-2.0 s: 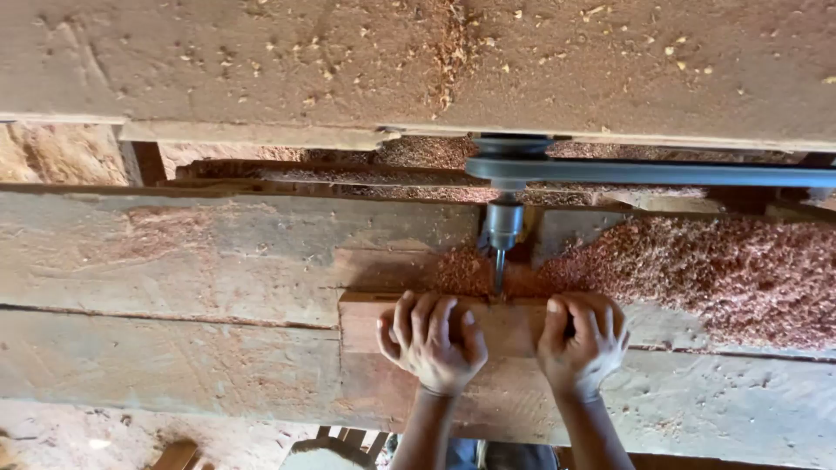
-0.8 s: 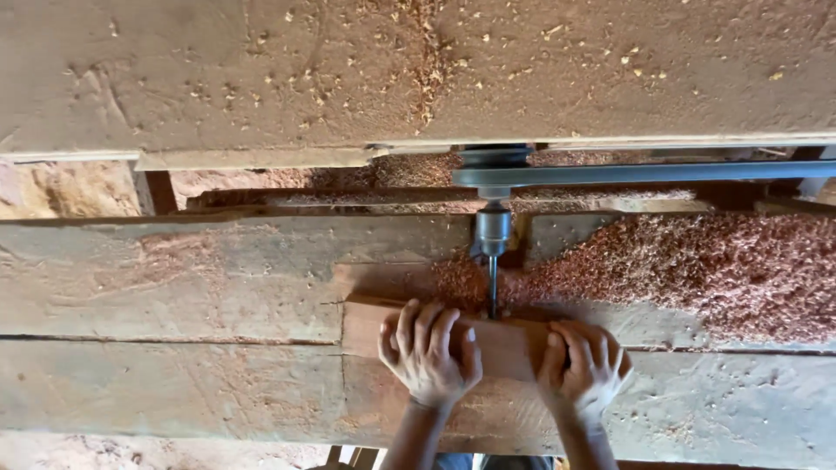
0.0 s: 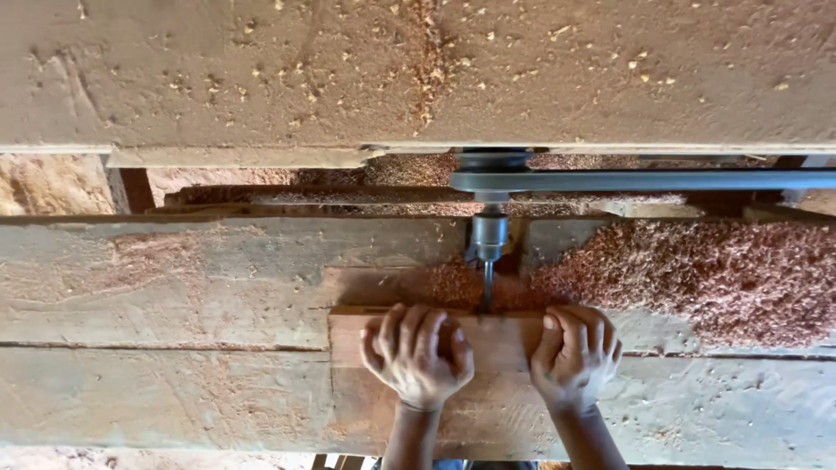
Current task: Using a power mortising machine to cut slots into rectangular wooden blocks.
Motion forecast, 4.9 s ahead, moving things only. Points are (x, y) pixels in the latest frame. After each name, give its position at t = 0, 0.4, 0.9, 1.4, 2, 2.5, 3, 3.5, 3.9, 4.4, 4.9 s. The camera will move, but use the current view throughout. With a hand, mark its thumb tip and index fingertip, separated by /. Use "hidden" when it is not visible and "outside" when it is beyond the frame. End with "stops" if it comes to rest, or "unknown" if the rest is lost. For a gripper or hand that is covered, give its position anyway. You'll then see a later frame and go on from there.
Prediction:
reddish rectangular wooden block: (470, 341) (472, 356) (460, 354) (457, 350) (463, 346) (463, 345) (463, 342) (458, 338) (460, 336) (457, 332) (452, 340)
left hand: (455, 325)/(440, 309) (459, 342)/(443, 324) (461, 348)/(446, 326) (453, 337)/(446, 325) (456, 331)/(449, 320) (458, 329)/(450, 317) (458, 326)/(450, 313) (456, 325)/(450, 311) (459, 323)/(452, 309) (457, 318)/(450, 304) (448, 325)/(441, 314)
right hand: (555, 313)/(554, 309) (551, 336)/(554, 332) (533, 336)/(537, 330) (528, 327)/(533, 325) (529, 325)/(535, 325) (534, 324)/(539, 325) (534, 322)/(535, 324) (534, 318)/(535, 325) (536, 316)/(537, 320) (533, 310)/(534, 315) (526, 307)/(530, 312)

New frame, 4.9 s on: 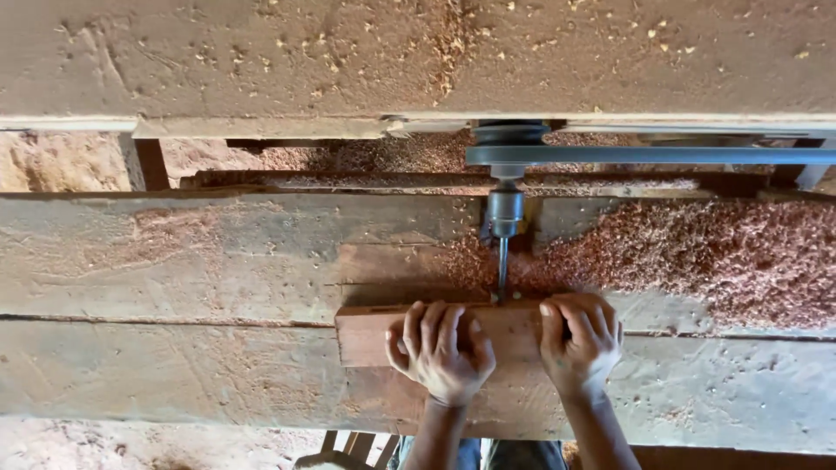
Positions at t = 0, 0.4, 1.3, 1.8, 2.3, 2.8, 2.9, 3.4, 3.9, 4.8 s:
reddish rectangular wooden block: (475, 333) (480, 336) (484, 328) (480, 328) (482, 335) (491, 330) stops
right hand: (550, 299)/(553, 304) (548, 301)/(553, 305) (552, 306)/(556, 308) (553, 303)/(556, 305) (553, 308)/(557, 308) (563, 303)/(563, 305) (561, 301)/(562, 302) (559, 314)/(566, 311) (553, 305)/(561, 310) (565, 307)/(567, 312)

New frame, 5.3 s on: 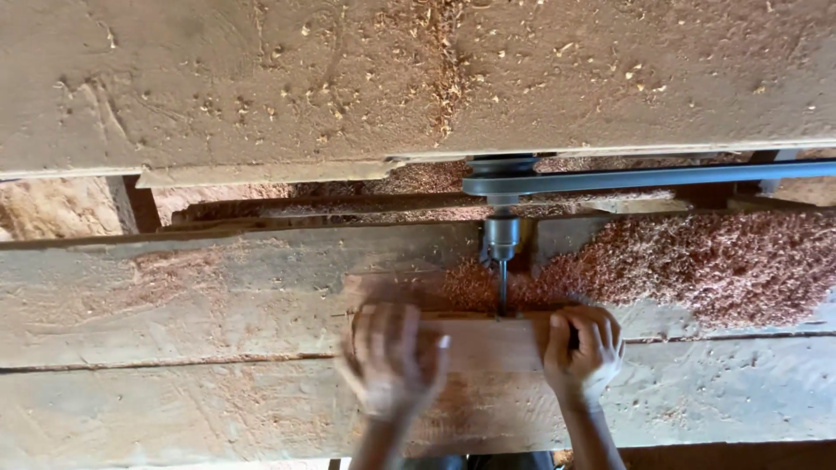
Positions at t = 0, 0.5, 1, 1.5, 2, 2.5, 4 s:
reddish rectangular wooden block: (485, 343) (486, 343) (464, 354) (467, 349) stops
left hand: (441, 325)/(405, 299) (428, 330)/(405, 312) (396, 346)/(380, 329) (397, 343)/(381, 324) (397, 339)/(379, 319) (391, 335)/(375, 317) (410, 344)/(377, 320)
right hand: (564, 310)/(559, 316) (573, 313)/(579, 310) (547, 328)/(546, 326) (546, 321)/(548, 321) (538, 310)/(542, 310) stops

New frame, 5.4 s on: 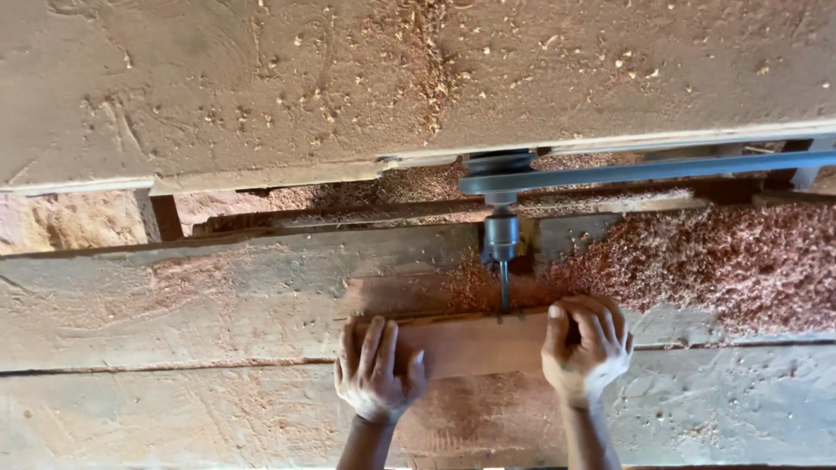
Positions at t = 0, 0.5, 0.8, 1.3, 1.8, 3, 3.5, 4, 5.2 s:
reddish rectangular wooden block: (483, 343) (488, 342) (483, 343) (477, 340) (469, 357) (448, 349) (449, 346) (449, 342) (460, 334)
left hand: (417, 348)/(390, 323) (454, 365)/(403, 320) (460, 366)/(400, 323) (410, 341)/(389, 322) (397, 353)/(377, 332) (381, 350)/(360, 331) (384, 349)/(362, 328) (381, 348)/(362, 330) (393, 331)/(367, 308)
right hand: (561, 303)/(561, 308) (572, 301)/(574, 306) (564, 305)/(567, 305) (551, 306)/(554, 306) (562, 340)/(572, 326) (542, 330)/(552, 322) (544, 325)/(551, 317) (549, 319)/(548, 317) (551, 313)/(545, 301)

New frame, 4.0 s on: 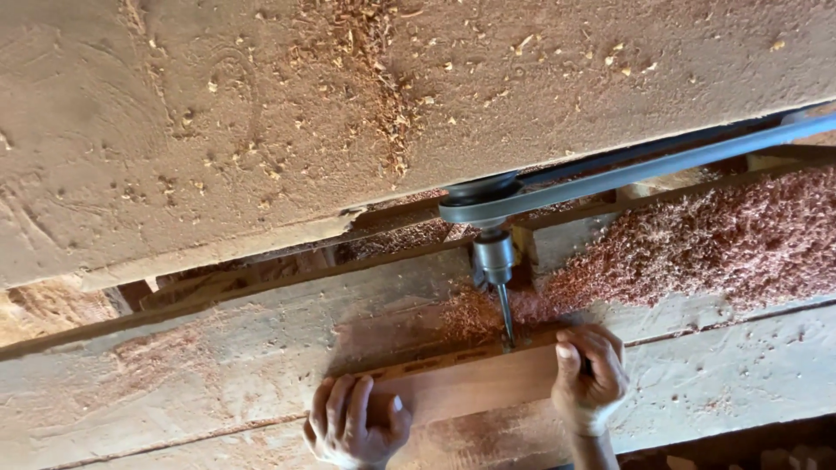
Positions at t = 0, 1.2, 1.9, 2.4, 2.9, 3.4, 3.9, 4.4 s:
reddish rectangular wooden block: (461, 381) (472, 374) (475, 376) (464, 374) (461, 394) (456, 385) (446, 382) (443, 376)
left hand: (390, 397)/(366, 380) (400, 382)/(368, 361) (426, 398)/(388, 353) (397, 398)/(365, 370) (384, 408)/(354, 379) (377, 403)/(349, 376) (374, 396)/(348, 372) (369, 390)/(346, 370)

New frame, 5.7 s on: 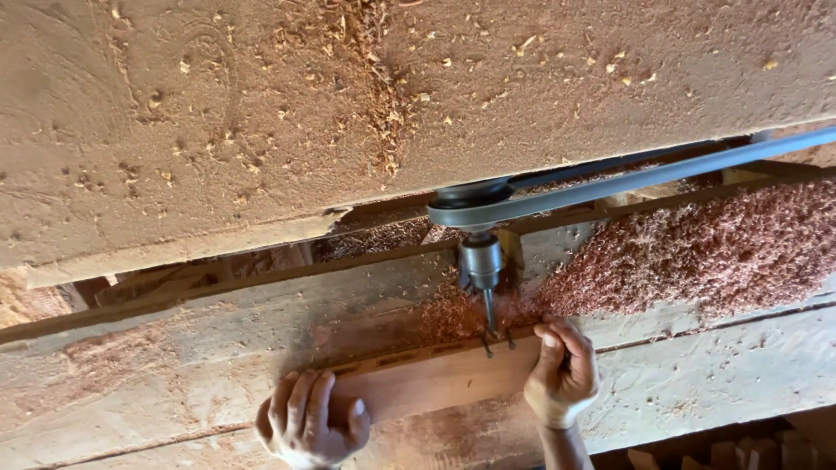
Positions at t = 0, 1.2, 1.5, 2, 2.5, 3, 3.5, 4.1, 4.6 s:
reddish rectangular wooden block: (428, 379) (432, 395) (429, 395) (423, 386) (418, 381) (425, 379) (425, 376) (426, 379) (429, 382)
left hand: (353, 398)/(328, 374) (342, 414)/(329, 377) (341, 401)/(325, 379) (338, 396)/(320, 376) stops
right hand: (548, 332)/(552, 324) (541, 360)/(568, 346) (540, 357)/(562, 341) (539, 349)/(548, 336) (541, 344)/(547, 333) (549, 346)/(551, 334) (550, 342)/(551, 331) (538, 333)/(549, 320) (535, 339)/(542, 326)

